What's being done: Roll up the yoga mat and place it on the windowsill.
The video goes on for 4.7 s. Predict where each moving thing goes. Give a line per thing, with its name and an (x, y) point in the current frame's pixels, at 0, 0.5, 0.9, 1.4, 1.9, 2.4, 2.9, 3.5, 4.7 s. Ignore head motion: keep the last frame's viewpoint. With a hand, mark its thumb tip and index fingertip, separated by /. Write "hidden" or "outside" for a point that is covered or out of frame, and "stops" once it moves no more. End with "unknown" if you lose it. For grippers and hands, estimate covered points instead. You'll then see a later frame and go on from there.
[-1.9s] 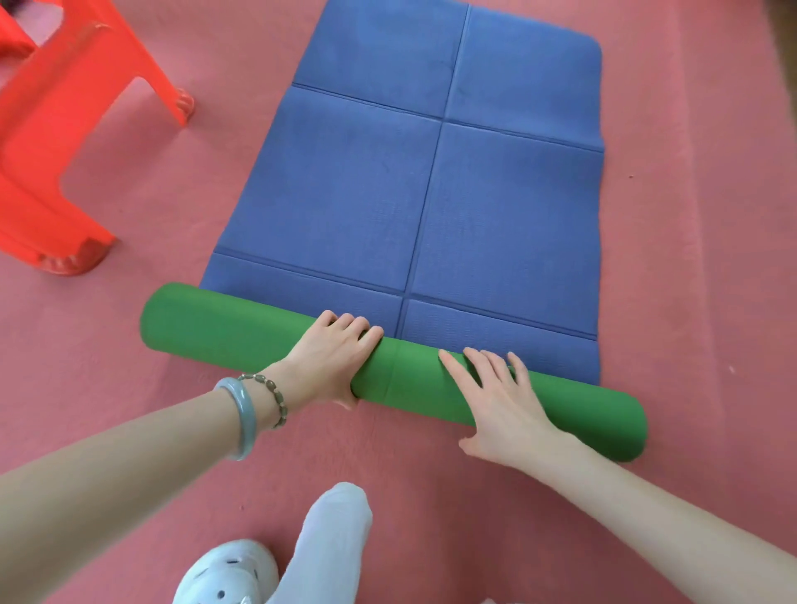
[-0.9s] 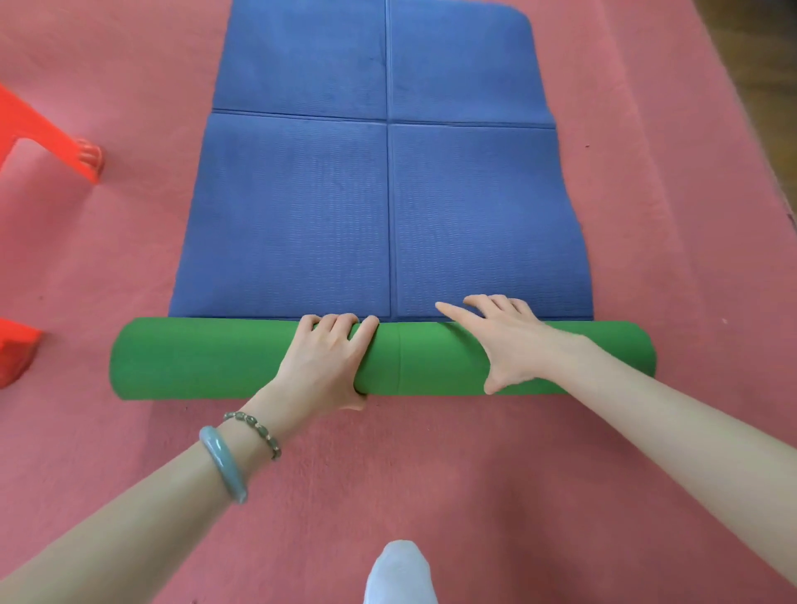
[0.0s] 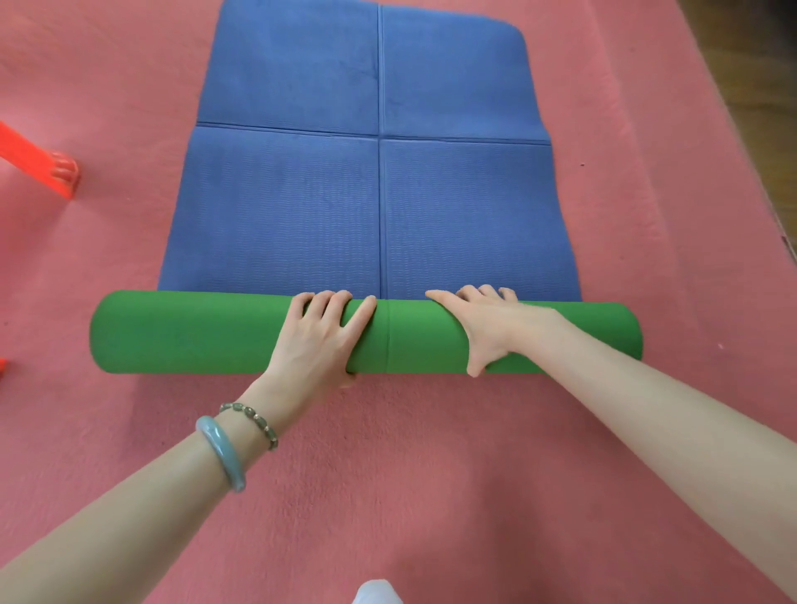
green and blue yoga mat: (386, 324) (386, 302) (387, 283) (386, 264) (385, 244) (384, 208) (386, 191) (387, 168) (386, 135)
left hand: (337, 387)/(359, 302) (353, 358)/(373, 272) (342, 343)/(361, 263) (356, 314)/(372, 241) (340, 309)/(343, 229) (349, 253)/(352, 194) (355, 269)/(358, 177) (364, 209)/(368, 131) (357, 193)/(365, 118)
right hand: (467, 373)/(428, 287) (444, 375)/(418, 286) (434, 334)/(403, 252) (442, 325)/(440, 239) (448, 294)/(432, 217) (440, 265)/(419, 173) (439, 236)/(416, 174) (437, 216)/(419, 137) (428, 175)/(411, 95)

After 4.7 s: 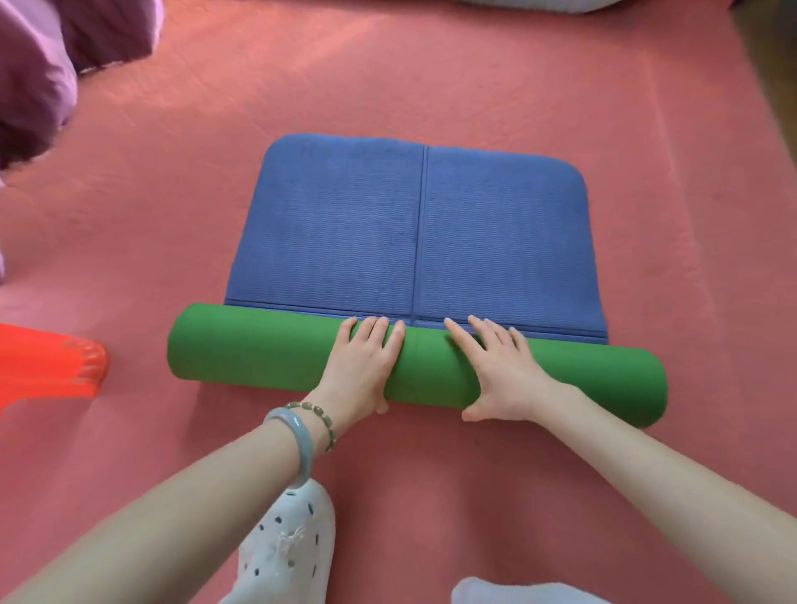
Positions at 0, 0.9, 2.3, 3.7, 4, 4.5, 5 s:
green and blue yoga mat: (417, 351) (415, 311) (421, 263) (418, 204) (418, 198) (417, 189) (420, 167)
left hand: (380, 411)/(396, 323) (371, 362)/(387, 281) (373, 327)/(395, 250) (393, 227)/(401, 180) (367, 264)/(383, 184) (352, 243)/(380, 171) (376, 191)/(397, 134)
right hand: (460, 412)/(447, 313) (465, 364)/(444, 275) (473, 298)/(445, 245) (465, 251)/(462, 166) (466, 244)/(460, 168) (470, 220)/(457, 156) (469, 213)/(474, 135)

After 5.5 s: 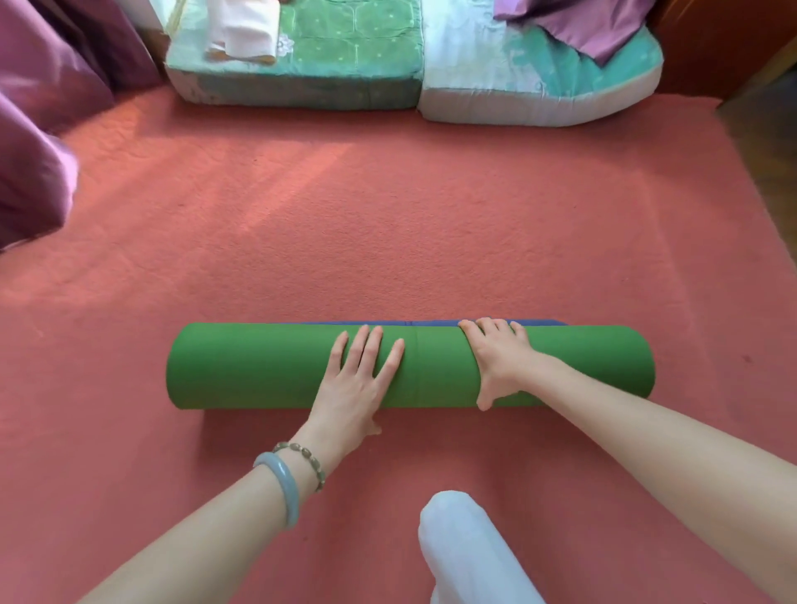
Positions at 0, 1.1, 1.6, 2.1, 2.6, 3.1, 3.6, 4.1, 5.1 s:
green and blue yoga mat: (416, 365) (418, 305) (419, 295) (417, 256) hidden hidden outside outside outside
left hand: (367, 463)/(387, 349) (384, 379)/(393, 274) (390, 324)/(406, 251) (364, 312)/(366, 240) unknown
right hand: (479, 408)/(461, 320) (469, 339)/(452, 256) (447, 350)/(457, 343) (569, 148)/(460, 220) unknown

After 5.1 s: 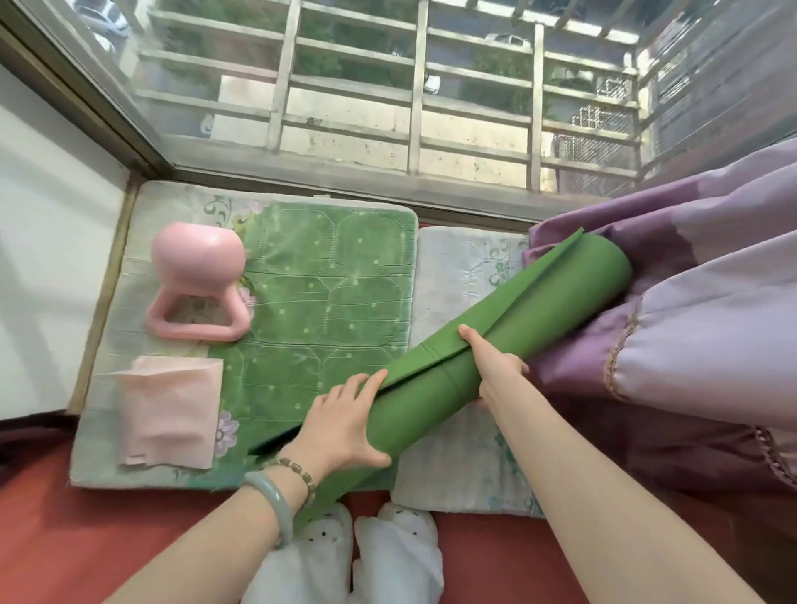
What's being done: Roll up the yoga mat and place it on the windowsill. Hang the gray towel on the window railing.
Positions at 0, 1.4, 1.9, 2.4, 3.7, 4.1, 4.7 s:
green and blue yoga mat: (430, 374) (407, 340) (410, 347) (401, 333) hidden hidden hidden
left hand: (390, 462)/(383, 364) (368, 417)/(359, 335) (369, 409)/(360, 325) (376, 449)/(369, 350) unknown
right hand: (453, 320)/(515, 370) (434, 339)/(468, 349) (428, 332)/(466, 342) (420, 323)/(466, 284) unknown

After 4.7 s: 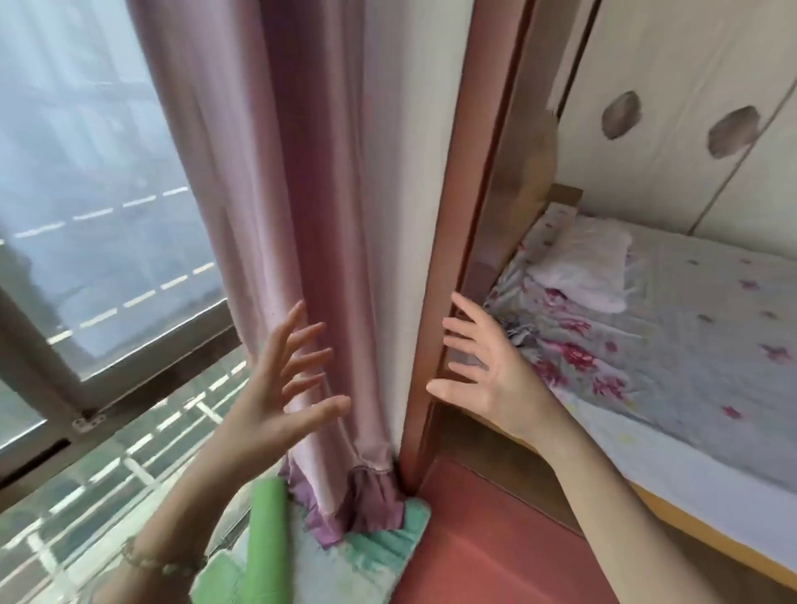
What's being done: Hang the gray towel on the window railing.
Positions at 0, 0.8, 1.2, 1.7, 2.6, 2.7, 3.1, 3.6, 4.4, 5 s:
left hand: (349, 411)/(308, 303) outside outside outside unknown
right hand: (424, 387)/(448, 293) outside unknown

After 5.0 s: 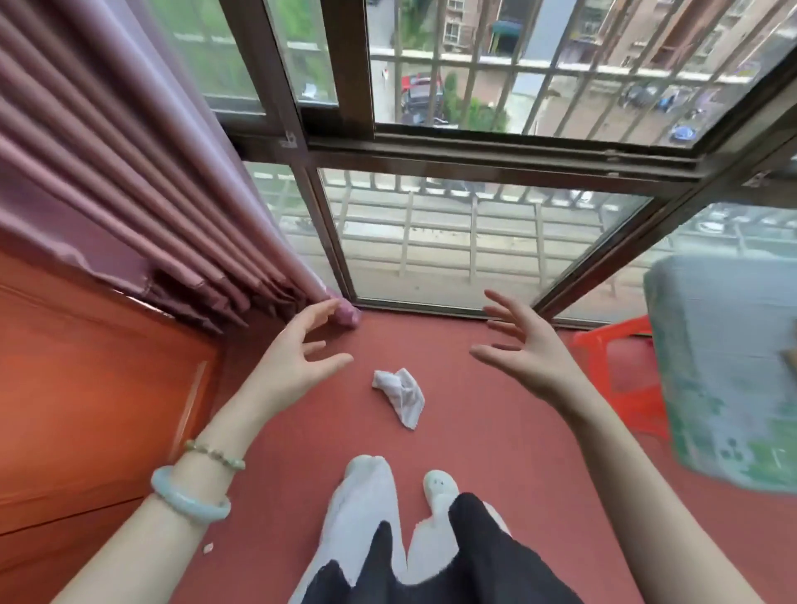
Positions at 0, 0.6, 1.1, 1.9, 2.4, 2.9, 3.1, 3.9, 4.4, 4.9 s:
gray striped towel: (401, 395) (401, 395) (403, 397) (396, 384) (408, 331) (442, 249) (479, 227) (533, 154) (507, 147) (504, 174)
left hand: (355, 358)/(345, 301) (367, 376)/(369, 358) (392, 390)/(391, 378) (374, 377)/(375, 375) (347, 304)/(359, 299) (361, 174)/(368, 169) (407, 136)/(416, 135) (476, 111)/(492, 91) (465, 77)/(466, 75) (484, 110)/(475, 105)
right hand: (471, 350)/(484, 290) (419, 399)/(419, 386) (408, 420)/(410, 413) (424, 395)/(422, 393) (471, 340)/(457, 329) (583, 216)/(552, 200) (614, 177)/(593, 168) (628, 111)/(609, 108) (580, 81)/(565, 82) (553, 122)/(543, 120)

